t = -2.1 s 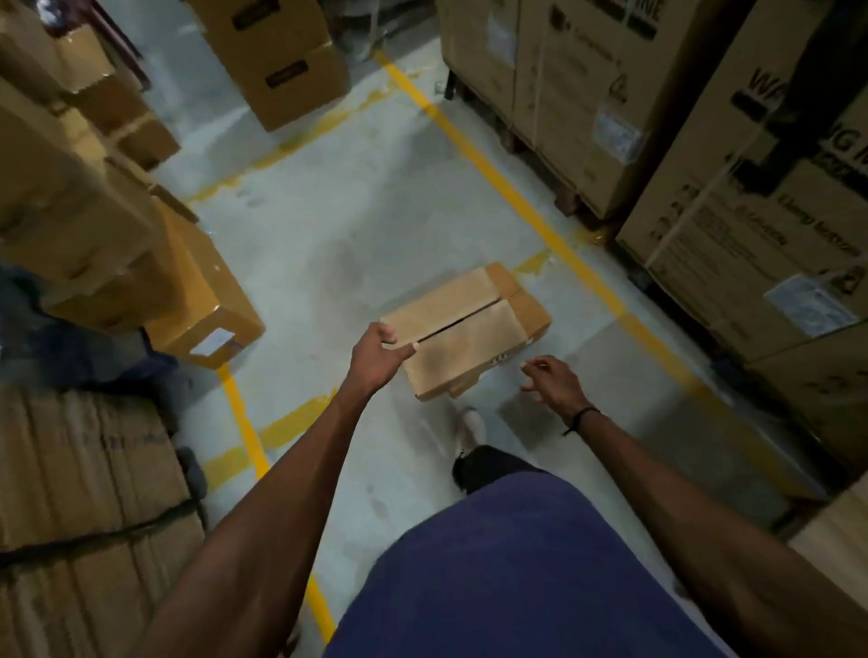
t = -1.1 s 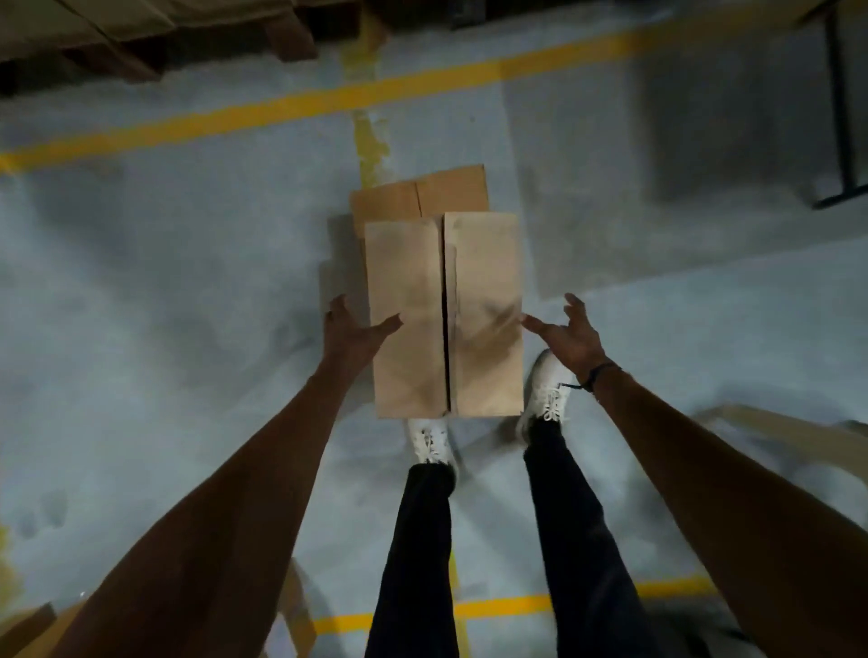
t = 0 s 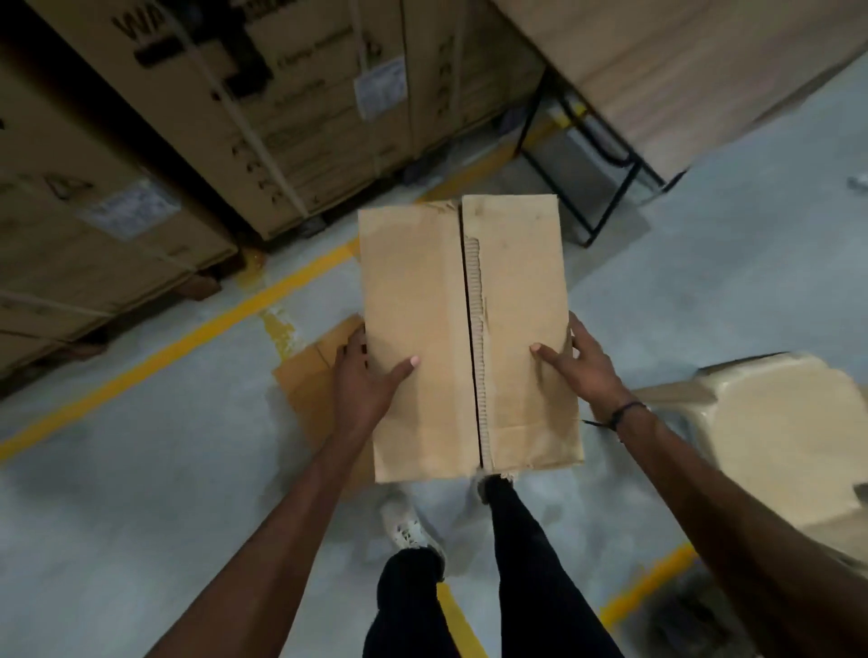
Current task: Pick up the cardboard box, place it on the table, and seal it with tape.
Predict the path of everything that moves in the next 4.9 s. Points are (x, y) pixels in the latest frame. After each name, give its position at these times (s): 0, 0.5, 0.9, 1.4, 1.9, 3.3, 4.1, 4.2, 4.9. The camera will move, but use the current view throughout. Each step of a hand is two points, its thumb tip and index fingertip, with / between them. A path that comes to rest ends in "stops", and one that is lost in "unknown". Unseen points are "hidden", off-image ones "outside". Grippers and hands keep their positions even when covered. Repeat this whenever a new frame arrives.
light brown cardboard box: (469, 336) (815, 201) outside outside outside outside outside outside outside
left hand: (419, 358)/(376, 327) (717, 205)/(642, 151) outside outside outside outside outside outside outside
right hand: (534, 343)/(552, 313) outside outside outside outside outside outside outside outside

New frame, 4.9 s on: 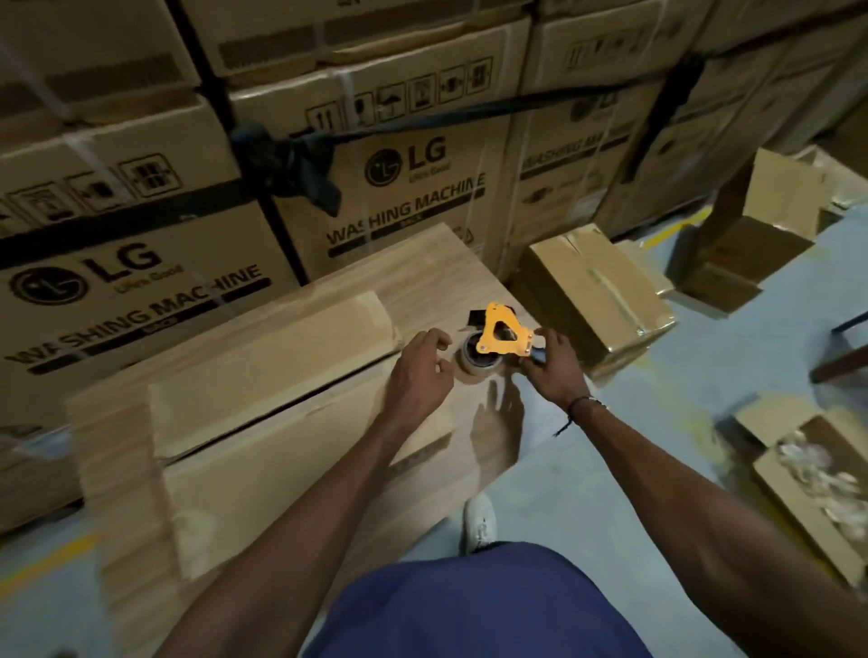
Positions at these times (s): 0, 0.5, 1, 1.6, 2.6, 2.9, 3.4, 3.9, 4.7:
yellow and black tape dispenser: (502, 339) (495, 344) (450, 273) (296, 305) (148, 425) (164, 427) (185, 430) (182, 437) (193, 434)
left hand: (440, 364)/(449, 347) (467, 348)/(465, 337) (412, 318)/(420, 317) (277, 366)/(287, 357) (94, 497)/(108, 491) (115, 496)/(133, 484) (131, 503)/(141, 491) (205, 493)/(143, 488) (213, 474)/(172, 489)
right hand: (523, 364)/(538, 343) (523, 366)/(538, 360) (482, 265)/(495, 299) (317, 286)/(355, 328) (138, 413)/(205, 432) (142, 417)/(212, 430) (159, 427)/(229, 433) (166, 433)/(233, 437) (188, 426)/(249, 431)

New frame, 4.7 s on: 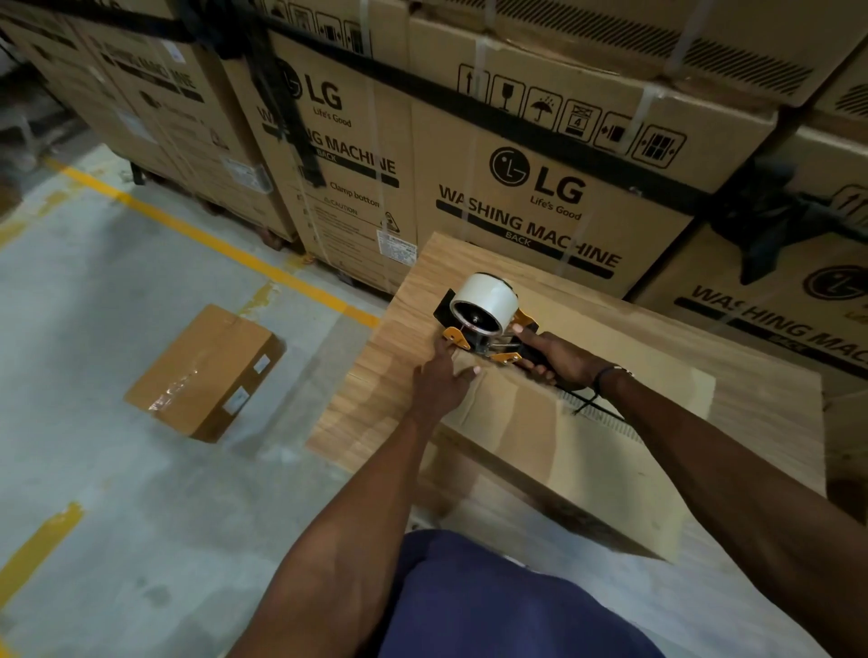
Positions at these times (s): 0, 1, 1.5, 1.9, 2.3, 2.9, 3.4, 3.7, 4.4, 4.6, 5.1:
yellow and black tape dispenser: (486, 326) (575, 370) (654, 415) (671, 426) (756, 474) (762, 483) (742, 485) (729, 477) (791, 478) (772, 471) (757, 485)
left hand: (484, 365)/(449, 343) (547, 420)/(529, 374) (551, 419)/(529, 369) (635, 471)/(611, 421) (634, 469)/(619, 413) (700, 516)/(696, 446) (692, 513)/(687, 446) (693, 512)/(688, 444) (693, 517)/(689, 449) (691, 516)/(687, 447) (692, 501)/(689, 447)
right hand: (512, 325)/(531, 366) (617, 375)/(633, 422) (705, 431)/(716, 474) (727, 442)/(736, 483) (825, 501)/(819, 530) (824, 514)/(815, 541) (804, 498)/(831, 547) (793, 493)/(809, 523) (834, 504)/(809, 545) (784, 508)/(790, 548) (748, 496)/(742, 487)

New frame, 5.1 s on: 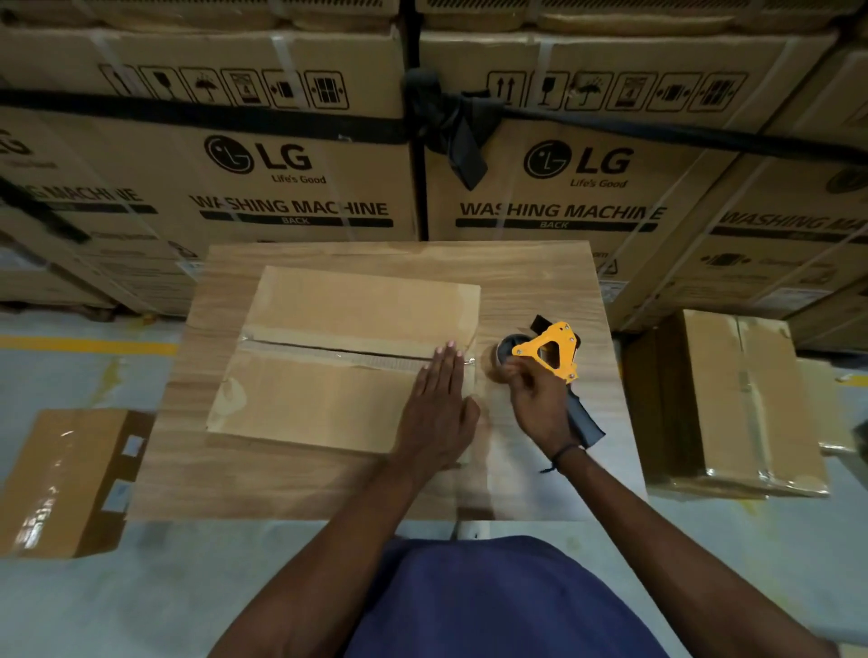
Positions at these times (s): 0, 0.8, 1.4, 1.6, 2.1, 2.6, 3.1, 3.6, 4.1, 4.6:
light brown cardboard box: (353, 360) (353, 360) (353, 360) (353, 360) (353, 360) (353, 363) (342, 358) (349, 356) (392, 341) (393, 341)
left hand: (468, 400)/(454, 354) (436, 410)/(450, 351) (305, 384)/(307, 334) (274, 375)/(264, 328) (274, 361)/(250, 328) (275, 361)/(249, 331) (318, 350)/(283, 321) (313, 377)/(288, 341) (369, 325)/(353, 289) (402, 375)/(405, 351)
right hand: (514, 373)/(511, 368) (465, 351)/(465, 365) (462, 349)/(471, 361) (458, 347)/(464, 366) (447, 371)/(459, 400) (452, 366)/(465, 386) (423, 362)/(447, 374) (419, 332)/(448, 336) (502, 369)/(511, 377) (548, 405)/(570, 407)

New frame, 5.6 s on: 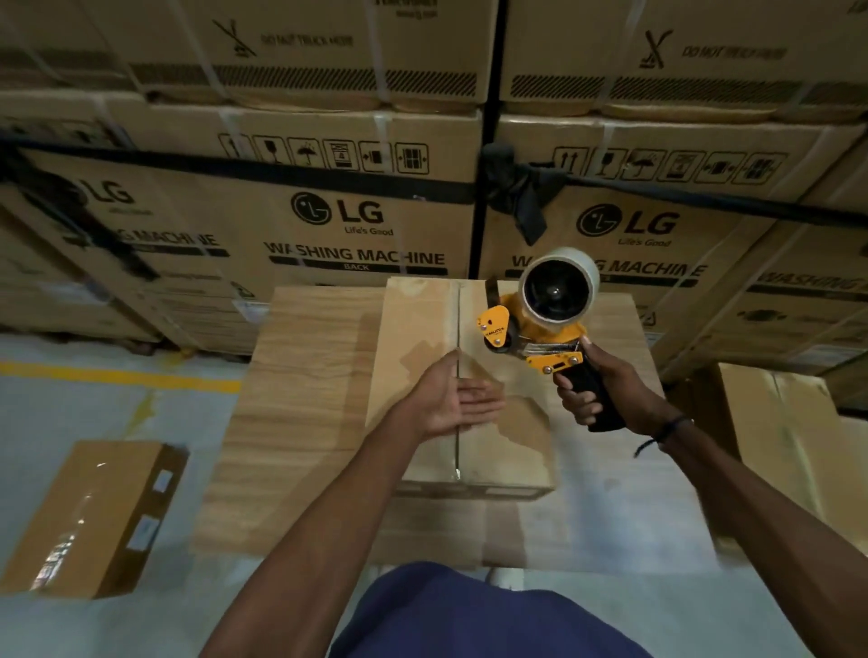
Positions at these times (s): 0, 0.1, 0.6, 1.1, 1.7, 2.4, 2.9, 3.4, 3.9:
yellow and black tape dispenser: (545, 319) (514, 322) (400, 396) (387, 443) (381, 452) (374, 449) (408, 451) (463, 453) (493, 455)
left hand: (468, 356)/(493, 392) (457, 356)/(482, 384) (350, 439)/(351, 430) (342, 487)/(334, 469) (366, 537)/(342, 478) (393, 552)/(354, 482) (386, 567)/(349, 478) (386, 561)/(350, 477) (416, 554)/(401, 466)
right hand: (577, 338)/(569, 389) (547, 341)/(541, 391) (430, 398)/(448, 439) (407, 443)/(444, 468) (407, 456)/(450, 476) (410, 456)/(451, 475) (447, 458)/(488, 478) (509, 462)/(546, 488) (539, 465)/(571, 494)

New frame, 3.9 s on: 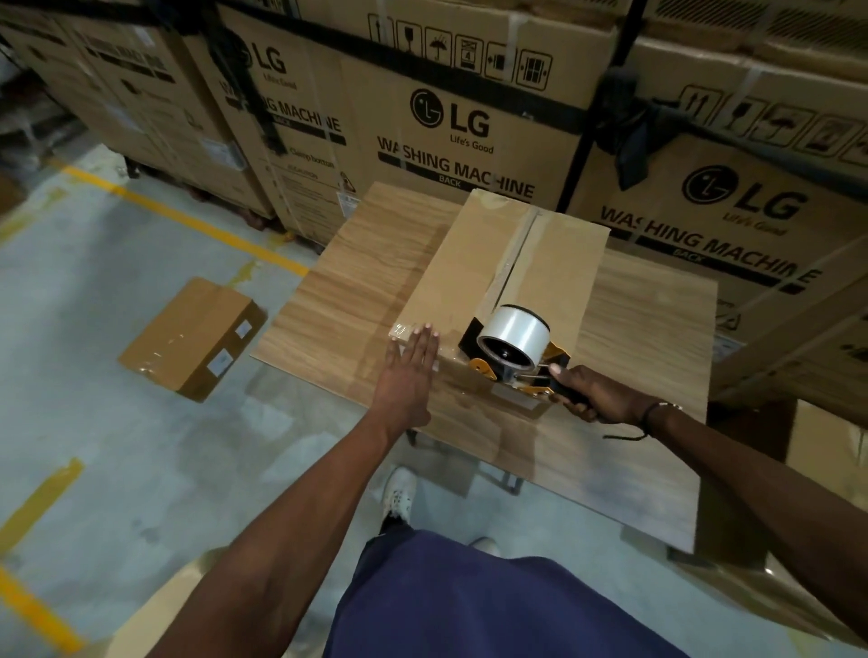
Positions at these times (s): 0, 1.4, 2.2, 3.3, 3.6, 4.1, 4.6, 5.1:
yellow and black tape dispenser: (513, 351) (607, 395) (615, 407) (632, 372) (615, 387) stops
left hand: (419, 409)/(431, 334) (490, 437)/(519, 365) (493, 440)/(519, 365) (496, 440)/(517, 365) (493, 436)/(519, 364) (523, 386)/(521, 371) (512, 393)/(536, 363) (439, 352)/(461, 322)
right hand: (548, 362)/(570, 401) (655, 411)/(668, 446) (663, 425)/(689, 455) (645, 403)/(653, 434) (613, 434)/(640, 448) (557, 383)/(552, 362) (565, 365)/(579, 361) (572, 369)/(574, 362)

